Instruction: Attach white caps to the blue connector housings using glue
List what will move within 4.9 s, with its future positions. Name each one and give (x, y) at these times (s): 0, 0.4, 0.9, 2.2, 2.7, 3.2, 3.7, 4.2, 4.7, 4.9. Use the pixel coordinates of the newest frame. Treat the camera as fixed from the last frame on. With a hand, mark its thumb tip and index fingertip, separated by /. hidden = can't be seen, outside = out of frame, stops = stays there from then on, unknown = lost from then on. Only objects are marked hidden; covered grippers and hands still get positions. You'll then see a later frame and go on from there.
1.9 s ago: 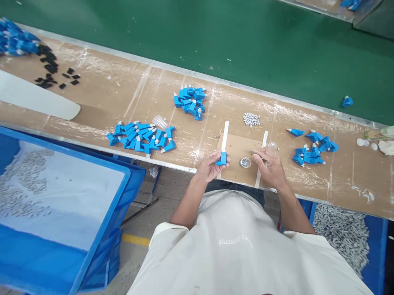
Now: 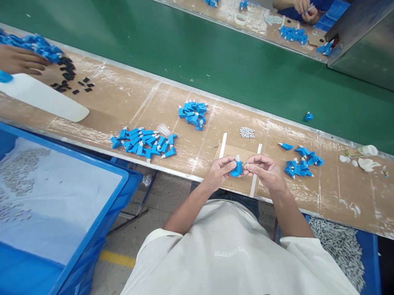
blue connector housing: (308, 117) (308, 117) (308, 117) (308, 117) (281, 126) (259, 133) (237, 159) (236, 160) (252, 169) (257, 171)
left hand: (237, 163)/(239, 164) (236, 165)/(238, 162) (240, 165)/(238, 162) (191, 105)/(188, 108) (208, 146)/(208, 148) (238, 147)/(236, 140) (230, 155)/(228, 153) (227, 156)/(226, 155) (237, 165)/(235, 166) (241, 167)/(237, 170)
right hand: (247, 167)/(246, 165) (241, 167)/(241, 167) (238, 168)/(242, 166) (263, 163)/(258, 159) unknown

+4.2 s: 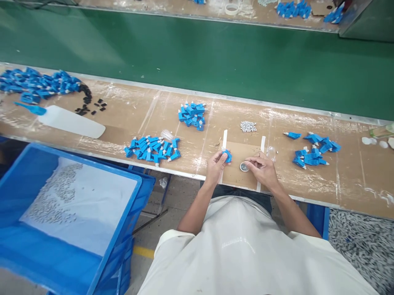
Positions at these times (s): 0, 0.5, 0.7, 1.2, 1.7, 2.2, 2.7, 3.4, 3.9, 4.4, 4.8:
blue connector housing: (227, 156) (235, 164) (237, 165) (235, 165) (229, 163) (226, 164) (218, 159) (215, 157) (204, 161) (204, 167) (217, 160)
left hand: (228, 153)/(228, 152) (237, 161)/(237, 162) (240, 162)/(240, 166) (244, 165)/(244, 169) (243, 164)/(244, 168) (242, 164)/(243, 169) (232, 160)/(232, 165) (228, 158)/(229, 160) (226, 156)/(229, 159) (226, 157)/(228, 160) (234, 155)/(238, 156)
right hand: (244, 161)/(244, 162) (254, 158)/(255, 159) (259, 158)/(259, 159) (260, 161)/(259, 162) (256, 161)/(255, 162) (253, 163)/(252, 165) (256, 159)/(255, 160) (259, 131)/(255, 133) (258, 128)/(255, 129) (253, 132)/(255, 135) (249, 151)/(249, 153)

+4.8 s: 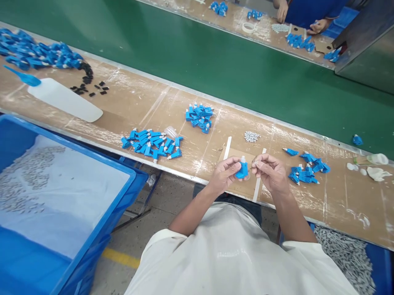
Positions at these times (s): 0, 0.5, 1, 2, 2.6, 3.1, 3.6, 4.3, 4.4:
blue connector housing: (357, 140) (357, 140) (357, 140) (357, 140) (357, 140) (336, 133) (319, 114) (286, 207) (282, 214)
left hand: (242, 164)/(243, 164) (243, 166)/(244, 164) (242, 165)/(241, 163) (244, 170)/(241, 171) (203, 120)/(198, 120) (213, 158)/(212, 157) (213, 150)/(210, 151) (260, 176)/(251, 175) (259, 180)/(250, 178)
right hand: (256, 162)/(254, 164) (250, 165)/(248, 167) (245, 164)/(244, 167) (245, 171)/(241, 164) (265, 168)/(261, 164) (324, 135)/(327, 136) (305, 110)/(308, 119) (266, 178)/(254, 176) (261, 183)/(251, 179)

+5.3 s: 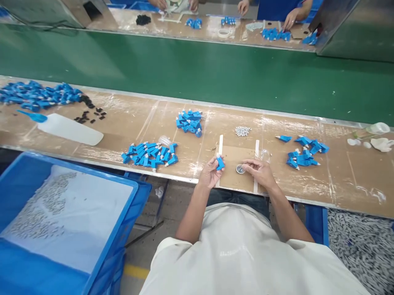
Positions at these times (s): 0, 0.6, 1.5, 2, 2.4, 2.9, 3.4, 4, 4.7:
blue connector housing: (220, 163) (219, 162) (234, 168) (231, 167) (229, 166) (227, 167) (227, 167) (217, 163) (219, 164)
left hand: (221, 160)/(221, 157) (221, 161)/(221, 158) (238, 167)/(239, 171) (236, 166)/(239, 170) (235, 166)/(238, 171) (235, 166)/(237, 172) (234, 166)/(235, 172) (221, 163)/(226, 161) (224, 164)/(226, 165)
right hand: (241, 166)/(239, 164) (240, 167)/(235, 170) (257, 160)/(254, 163) (252, 162)/(250, 164) (250, 163)/(248, 165) (248, 165)/(245, 167) (248, 165)/(245, 166) (245, 165)/(242, 163) (272, 149)/(272, 152)

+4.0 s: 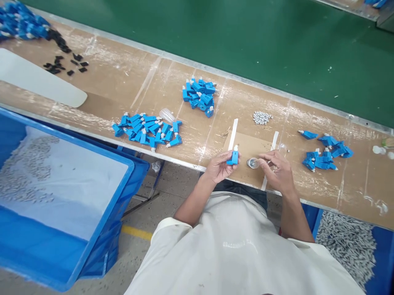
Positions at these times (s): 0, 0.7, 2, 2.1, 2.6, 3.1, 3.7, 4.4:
blue connector housing: (233, 157) (236, 161) (237, 153) (234, 158) (262, 168) (260, 169) (258, 166) (255, 167)
small white cap: hidden hidden hidden hidden (277, 164) (268, 165) hidden hidden
left hand: (232, 154)/(237, 151) (237, 157)/(237, 157) (237, 150)/(239, 151) (237, 154)/(237, 154) (262, 164)/(261, 164) (260, 166)/(258, 165) stops
right hand: (260, 161)/(256, 158) (291, 145)/(291, 148) unknown

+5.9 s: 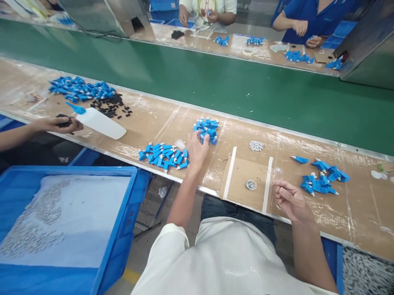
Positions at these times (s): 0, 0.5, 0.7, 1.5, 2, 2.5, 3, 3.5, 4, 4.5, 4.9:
blue connector housing: (300, 159) (300, 159) (300, 159) (300, 159) (299, 162) (285, 166) (263, 174) (233, 168) (234, 172) (246, 184) (249, 187)
thin glue applicator stick: hidden hidden hidden hidden hidden hidden hidden (254, 181) (253, 183) (263, 182) (260, 181)
left hand: (208, 134)/(201, 129) (219, 129)/(213, 124) (213, 132)/(208, 127) (218, 131)/(211, 124) (206, 123)/(201, 118) (270, 178)/(269, 170) (264, 173)/(263, 167) (233, 164)/(234, 163) (235, 167)/(235, 164) (248, 178)/(247, 181) (250, 181)/(250, 183)
right hand: (278, 189)/(273, 184) (279, 188)/(273, 183) (283, 190)/(277, 186) (288, 196)/(281, 192) (301, 167)/(299, 163) (290, 170)/(281, 163) (261, 180)/(265, 169) (250, 180)/(251, 180) (254, 181)/(250, 182) (271, 179)/(268, 181) (270, 180)/(267, 181)

